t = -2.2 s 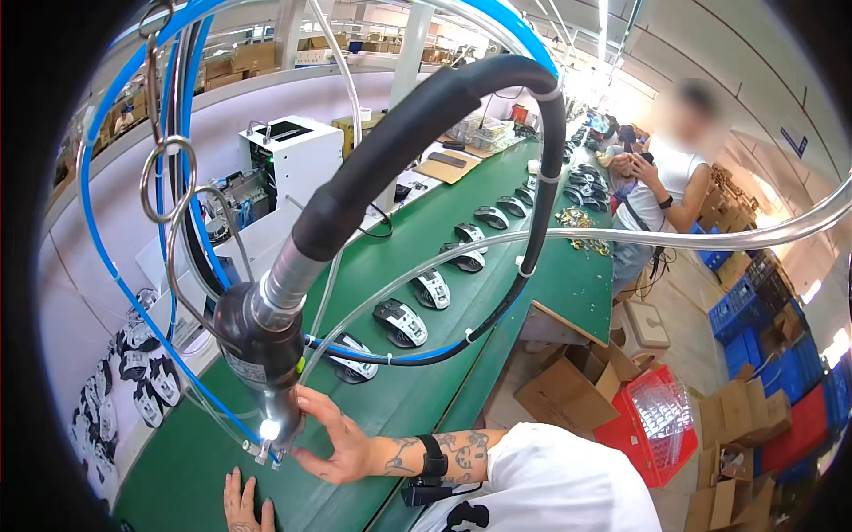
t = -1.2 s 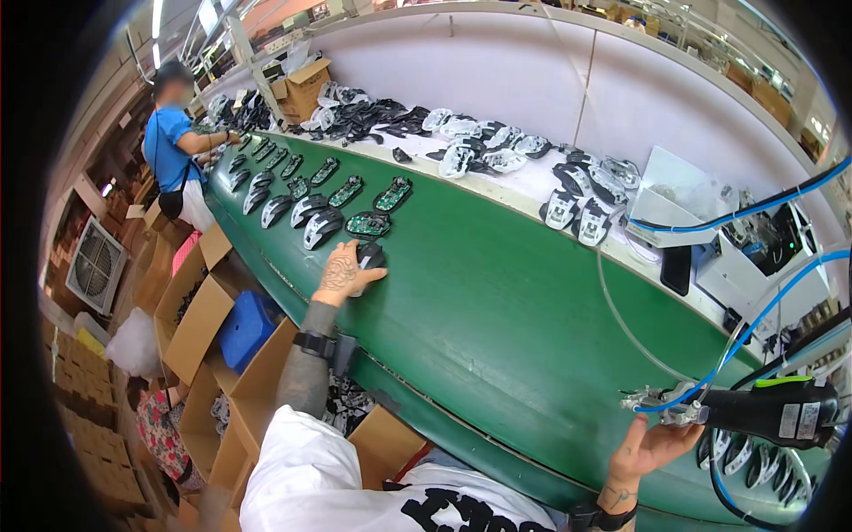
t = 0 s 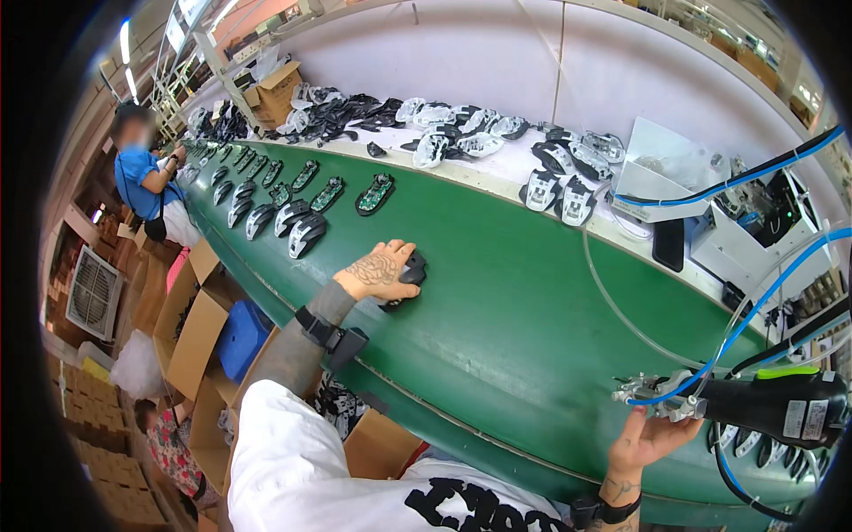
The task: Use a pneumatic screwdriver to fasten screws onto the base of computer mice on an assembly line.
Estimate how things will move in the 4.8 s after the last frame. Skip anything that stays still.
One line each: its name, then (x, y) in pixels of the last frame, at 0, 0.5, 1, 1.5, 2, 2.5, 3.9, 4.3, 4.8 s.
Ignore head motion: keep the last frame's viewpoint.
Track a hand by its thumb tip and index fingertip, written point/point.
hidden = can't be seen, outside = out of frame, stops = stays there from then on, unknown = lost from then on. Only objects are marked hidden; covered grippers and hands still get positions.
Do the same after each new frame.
black pneumatic screwdriver: (752, 403) (746, 405) (756, 407) (751, 404) (746, 412) (753, 427) (752, 418) (764, 431) (762, 443)
black and white computer mouse: (405, 274) (413, 280) (416, 282) (416, 292) (416, 292) (416, 292) (444, 310) (550, 338) (561, 371)
black and white computer mouse: (306, 235) (306, 235) (306, 235) (313, 233) (388, 189) (388, 193) (396, 210) stops
left hand: (413, 288)/(412, 247) (421, 301)/(422, 253) (437, 293)/(424, 253) (327, 244)/(307, 219) (401, 201)/(387, 176) (399, 206)/(384, 179) (483, 320)/(469, 280) (562, 318)/(585, 305) (560, 357)/(591, 328)
right hand: (644, 408)/(706, 393) (642, 410)/(704, 392) (645, 408)/(707, 393) (644, 411)/(707, 394) (641, 415)/(705, 396) (646, 421)/(703, 409) (721, 420)/(761, 377) (767, 415)/(780, 372) (796, 459)/(806, 401)

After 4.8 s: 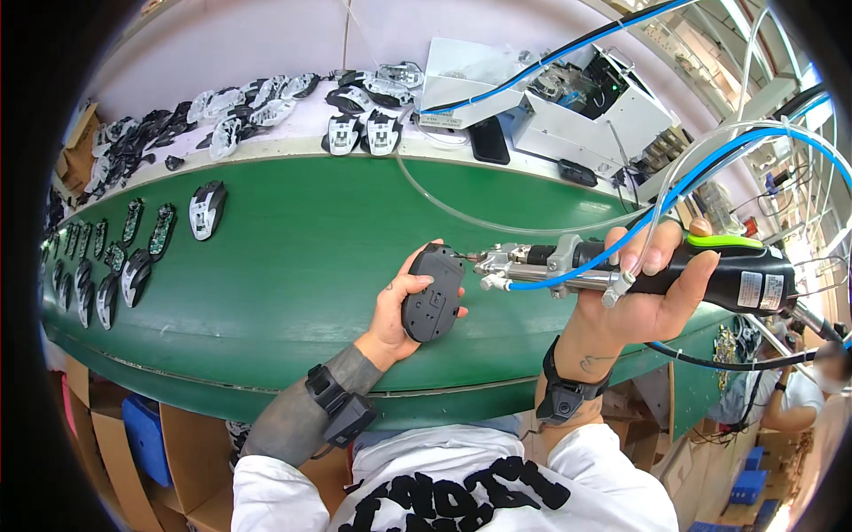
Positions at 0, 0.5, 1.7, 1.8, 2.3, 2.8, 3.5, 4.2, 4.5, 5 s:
black pneumatic screwdriver: (672, 267) (669, 268) (649, 289) (647, 291) (632, 297) (650, 295) (633, 286) (665, 228) (691, 250) (685, 284)
black and white computer mouse: (433, 293) (435, 293) (403, 270) (405, 270) (401, 273) (379, 263) (373, 265) (400, 263) (411, 268) (492, 266)
left hand: (425, 280)/(441, 243) (428, 279)/(448, 245) (396, 247)/(408, 223) (396, 247)/(409, 223) (399, 250)/(415, 224) (377, 240)/(385, 217) (365, 243)/(387, 213) (387, 236)/(415, 229) (422, 262)/(411, 229) (330, 190)/(294, 158)
right hand: (718, 269)/(699, 220) (718, 263)/(700, 214) (723, 294)/(697, 231) (716, 297)/(687, 232) (713, 308)/(682, 241) (739, 303)/(712, 238) (711, 288)/(682, 226) (652, 232)/(631, 186) (677, 249)/(664, 211) (680, 295)/(669, 231)

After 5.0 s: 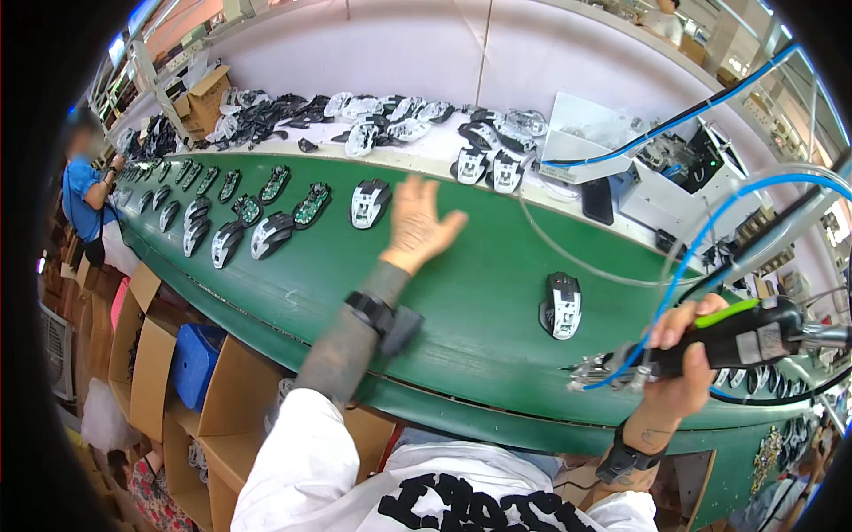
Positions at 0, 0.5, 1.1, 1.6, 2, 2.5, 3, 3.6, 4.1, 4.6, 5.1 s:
black pneumatic screwdriver: (706, 343) (733, 293) (715, 304) (716, 314) (718, 310) (709, 302) (697, 324) (671, 324) (675, 340) (677, 320) (703, 313)
black and white computer mouse: (370, 203) (485, 254) (523, 313) (521, 318) (511, 297) (514, 307) (487, 279) (489, 281) (498, 294) (512, 280) (545, 335)
left hand: (458, 216)/(433, 181) (475, 226)/(490, 215) (514, 285)/(539, 278) (519, 293)/(540, 279) (498, 267)/(518, 258) (501, 276)/(528, 263) (475, 249)/(496, 237) (471, 248)/(496, 235) (483, 260)/(503, 249) (521, 291)/(521, 254) (500, 269)/(494, 229)
right hand: (697, 348)/(704, 302) (731, 283)/(722, 256) (751, 301)/(731, 260) (762, 317)/(741, 267) (758, 311)/(736, 265) (745, 294)/(725, 254) (761, 330)/(735, 267) (732, 333)/(703, 269) (743, 353)/(713, 286) (730, 323)/(700, 255) (751, 293)/(721, 239)

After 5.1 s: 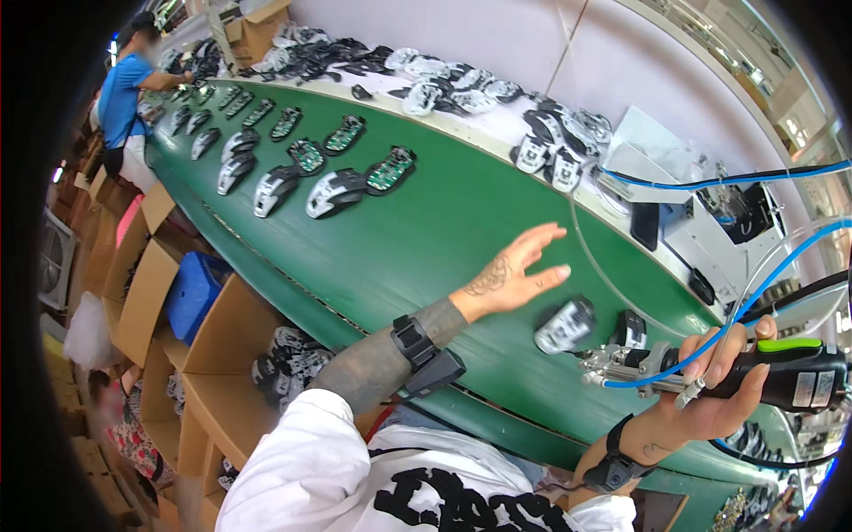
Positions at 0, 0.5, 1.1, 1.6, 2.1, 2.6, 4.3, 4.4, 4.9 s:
black pneumatic screwdriver: (732, 370) (754, 350) (751, 346) (747, 349) (747, 350) (740, 350) (746, 344) (745, 345) (757, 361)
black and white computer mouse: (335, 193) (364, 160) (406, 166) (425, 198) (425, 198) (425, 198) (425, 198) (425, 198) (499, 244)
black and white computer mouse: (276, 190) (276, 190) (276, 190) (267, 172) (292, 164) (312, 166) (320, 168) stops
black and white computer mouse: (532, 154) (532, 154) (532, 154) (532, 154) (532, 154) (532, 154) (375, 139) (374, 140) (393, 148)
left hand: (560, 274)/(560, 234) (374, 175)/(352, 142) (411, 177)/(388, 147) (288, 174)/(261, 162) (307, 166)/(292, 137) (324, 172)/(310, 152) (383, 152)/(380, 125) (385, 151)/(381, 124) (503, 245)/(499, 211)
right hand: (770, 367)/(760, 316) (752, 342)/(748, 292) (746, 331)/(742, 291) (743, 334)/(744, 295) (745, 333)/(744, 300) (740, 335)/(739, 298) (733, 330)/(740, 297) (735, 328)/(742, 296) (764, 341)/(767, 317)

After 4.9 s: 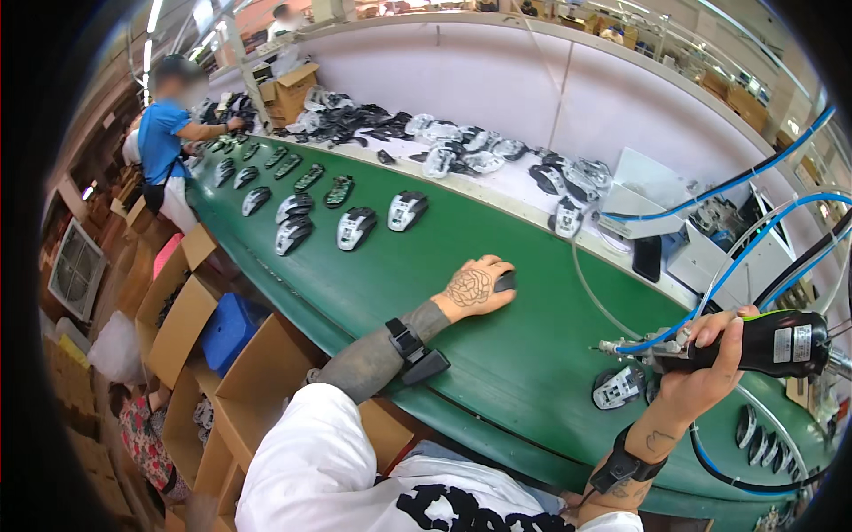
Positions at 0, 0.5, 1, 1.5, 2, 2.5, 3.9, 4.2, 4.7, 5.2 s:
black pneumatic screwdriver: (735, 346) (728, 341) (718, 342) (730, 355) (720, 340) (721, 362) (705, 370) (680, 364) (699, 348) (753, 360)
black and white computer mouse: (498, 282) (561, 313) (562, 313) (560, 320) (566, 330) (536, 303) (527, 310) (526, 318) (542, 319) (575, 352)
left hand: (512, 290)/(508, 261) (547, 311)/(566, 303) (548, 315)/(571, 305) (548, 308)/(566, 303) (555, 316)/(578, 316) (530, 285)/(545, 278) (526, 286)/(541, 283) (532, 294)/(551, 289) (557, 342)/(560, 307) (544, 267)/(539, 234)
right hand: (735, 324)/(740, 304) (745, 328)/(744, 303) (747, 331)/(743, 299) (764, 345)/(755, 307) (755, 335)/(743, 298) (765, 358)/(756, 308) (763, 382)/(740, 319) (748, 377)/(728, 313) (757, 346)/(735, 289) (792, 341)/(776, 297)

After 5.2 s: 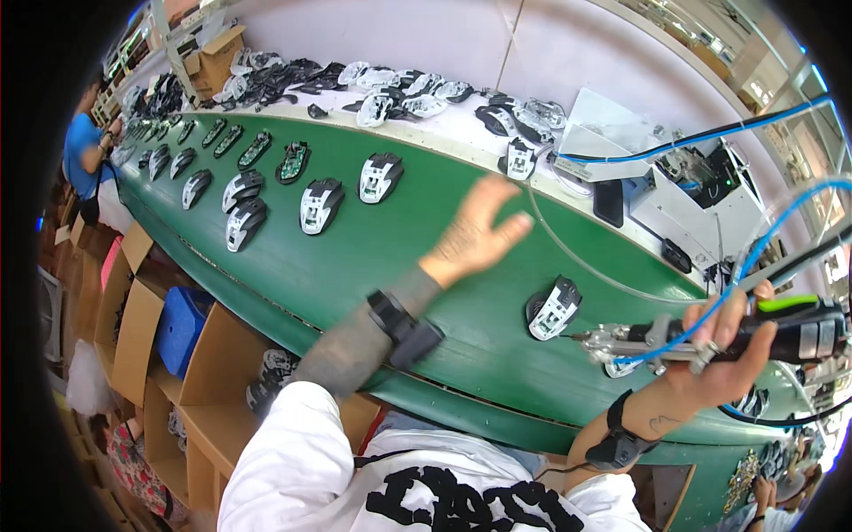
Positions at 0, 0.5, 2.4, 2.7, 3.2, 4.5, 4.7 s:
black pneumatic screwdriver: (735, 335) (732, 326) (710, 347) (687, 337) (707, 357) (732, 339) (745, 338)
black and white computer mouse: (321, 205) (321, 205) (321, 205) (321, 205) (321, 205) (349, 208) (436, 229)
black and white computer mouse: (381, 177) (472, 214) (499, 267) (499, 267) (499, 272) (547, 307) (547, 307)
left hand: (516, 225)/(507, 191) (466, 191)/(477, 183) (488, 237)/(506, 231) (481, 234)/(506, 226) (489, 240)/(504, 236) (375, 210)/(358, 186) (444, 215)/(445, 198)
right hand: (771, 325)/(757, 281) (761, 319)/(750, 281) (757, 354)/(743, 301) (736, 339)/(721, 282) (765, 377)/(757, 313) (784, 337)/(773, 278) (784, 341)/(770, 287)

